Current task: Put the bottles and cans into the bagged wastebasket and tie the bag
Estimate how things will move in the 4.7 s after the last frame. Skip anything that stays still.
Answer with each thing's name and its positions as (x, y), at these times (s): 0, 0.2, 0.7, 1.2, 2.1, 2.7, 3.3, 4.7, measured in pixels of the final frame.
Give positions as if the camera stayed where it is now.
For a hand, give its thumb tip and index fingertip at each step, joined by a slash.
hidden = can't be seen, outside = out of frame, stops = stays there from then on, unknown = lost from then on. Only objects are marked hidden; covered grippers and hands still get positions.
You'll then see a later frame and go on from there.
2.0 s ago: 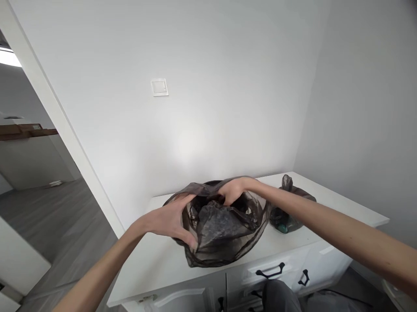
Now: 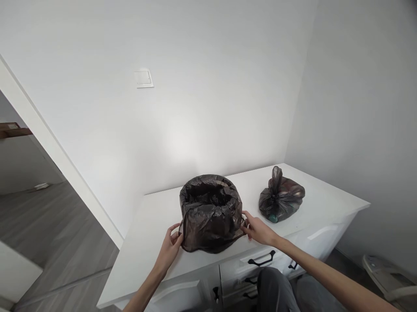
small brown wastebasket: (210, 215) (210, 215) (210, 215) (211, 221) (227, 186) (250, 175) (254, 173) (254, 173)
dark plastic bin liner: (210, 214) (210, 216) (210, 216) (210, 220) (224, 184) (248, 173) (252, 170) (252, 170)
dark translucent plastic bag: (281, 198) (281, 198) (281, 198) (281, 198) (281, 198) (281, 198) (281, 198) (275, 205)
left hand: (183, 231)/(182, 224) (174, 233)/(172, 228) (165, 241)/(167, 239) (165, 245)/(168, 242) (168, 242)/(170, 241) (168, 240)/(171, 242) (169, 243)/(171, 241) (172, 243)/(173, 240)
right hand: (242, 228)/(237, 216) (247, 213)/(245, 200) (201, 209)/(196, 204) (192, 217)/(189, 206) (228, 186)/(229, 182) (248, 169)/(247, 164) (237, 227)/(227, 217) (271, 212)/(271, 206)

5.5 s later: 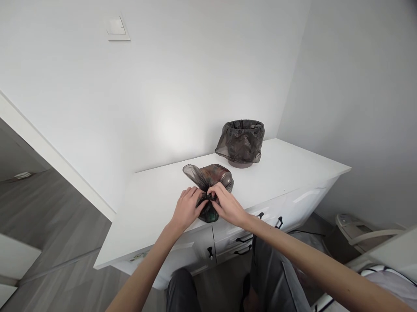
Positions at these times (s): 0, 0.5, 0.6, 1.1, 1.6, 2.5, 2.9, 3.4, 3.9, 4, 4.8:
dark translucent plastic bag: (212, 186) (215, 190) (214, 189) (211, 192) (210, 190) (213, 198) (213, 189) (210, 190) (208, 189) (207, 190) (205, 191)
orange drink can: hidden hidden hidden hidden hidden (217, 187) (217, 179) (211, 179) (166, 151) (157, 168) (147, 190)
left hand: (207, 200)/(205, 198) (194, 193)/(192, 193) (197, 194)/(193, 189) (182, 190)/(180, 191) (172, 194)/(165, 188) (205, 194)/(217, 181) (206, 184)/(222, 173) (204, 185)/(213, 175) (170, 171)/(164, 148) (159, 178)/(160, 163) (162, 203)/(168, 195)
right hand: (216, 202)/(208, 196) (233, 198)/(226, 186) (230, 198)/(223, 185) (233, 188)/(234, 189) (216, 233)/(207, 232) (233, 198)/(230, 194) (234, 181)/(232, 180) (235, 184)/(232, 182) (237, 187)/(233, 184) stops

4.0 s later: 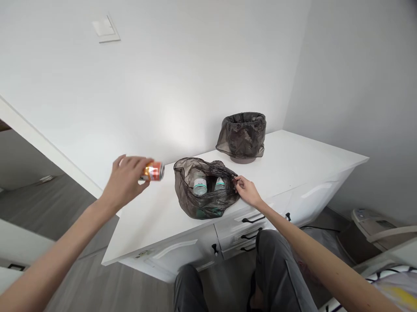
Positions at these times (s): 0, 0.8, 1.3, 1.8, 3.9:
dark translucent plastic bag: (205, 189) (204, 190) (207, 191) (208, 194) (199, 208)
orange drink can: (150, 171) (145, 192) stops
left hand: (153, 180)/(154, 164) (161, 203)/(167, 195) (194, 199)/(197, 196) (188, 209)/(205, 202) (125, 190)/(105, 184)

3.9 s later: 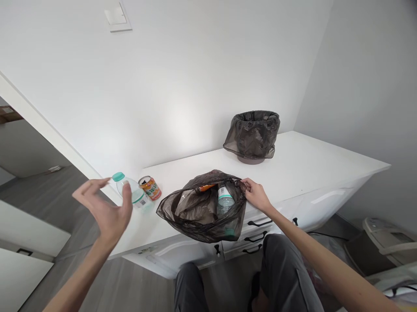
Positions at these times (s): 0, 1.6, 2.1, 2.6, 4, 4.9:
dark translucent plastic bag: (205, 206) (206, 204) (207, 203) (209, 201) (215, 177) (202, 179)
orange drink can: (206, 187) (122, 223) (129, 214) (134, 215) stops
clear bottle with teal cap: (225, 204) (225, 204) (225, 204) (225, 204) (197, 167) (189, 169)
left hand: (132, 184)/(112, 176) (127, 218)/(113, 204) (138, 210)/(119, 204) (195, 208)/(207, 195) (197, 177)/(207, 157) (189, 173)/(195, 161)
right hand: (242, 187)/(239, 186) (243, 188)/(240, 186) (243, 188)/(240, 185) (244, 187)/(240, 184) (242, 192)/(239, 181) (232, 188)/(235, 175)

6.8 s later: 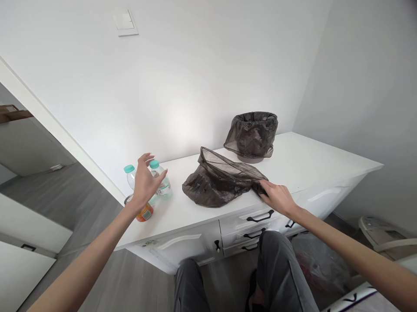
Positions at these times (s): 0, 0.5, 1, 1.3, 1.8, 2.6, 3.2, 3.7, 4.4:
dark translucent plastic bag: (218, 179) (221, 190) (227, 202) (228, 203) (244, 198) (221, 208) (219, 199) (228, 195) (212, 189)
left hand: (167, 170)/(153, 155) (162, 167)/(163, 157) (219, 209)/(223, 201) (198, 186)/(200, 180) (215, 179)/(214, 182) (215, 200)/(214, 188) (191, 233)/(197, 207) (197, 219)/(207, 216) (176, 205)/(167, 195)
right hand: (263, 192)/(256, 184) (269, 215)/(261, 203) (234, 208)/(238, 183) (229, 189)/(233, 177) (280, 179)/(268, 160) (230, 201)/(228, 182) (242, 236)/(231, 219) (219, 234)/(214, 203) (229, 161)/(228, 149)

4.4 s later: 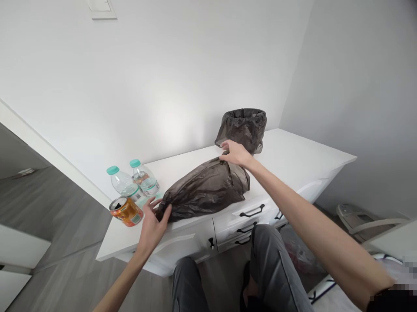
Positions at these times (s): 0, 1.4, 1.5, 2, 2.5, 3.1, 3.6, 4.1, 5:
dark translucent plastic bag: (204, 189) (216, 194) (214, 194) (215, 193) (220, 190) (217, 191) (221, 184) (241, 176) (270, 164)
left hand: (167, 208)/(157, 197) (214, 219)/(219, 199) (215, 217)/(219, 198) (204, 204)/(205, 200) (200, 190)/(204, 179) (201, 202)/(201, 189) (187, 206)/(186, 193) stops
right hand: (221, 160)/(220, 148) (220, 188)/(222, 179) (220, 195)/(227, 174) (235, 195)/(230, 190) (203, 196)/(201, 187) (205, 196)/(200, 187) (211, 195)/(210, 185) unknown

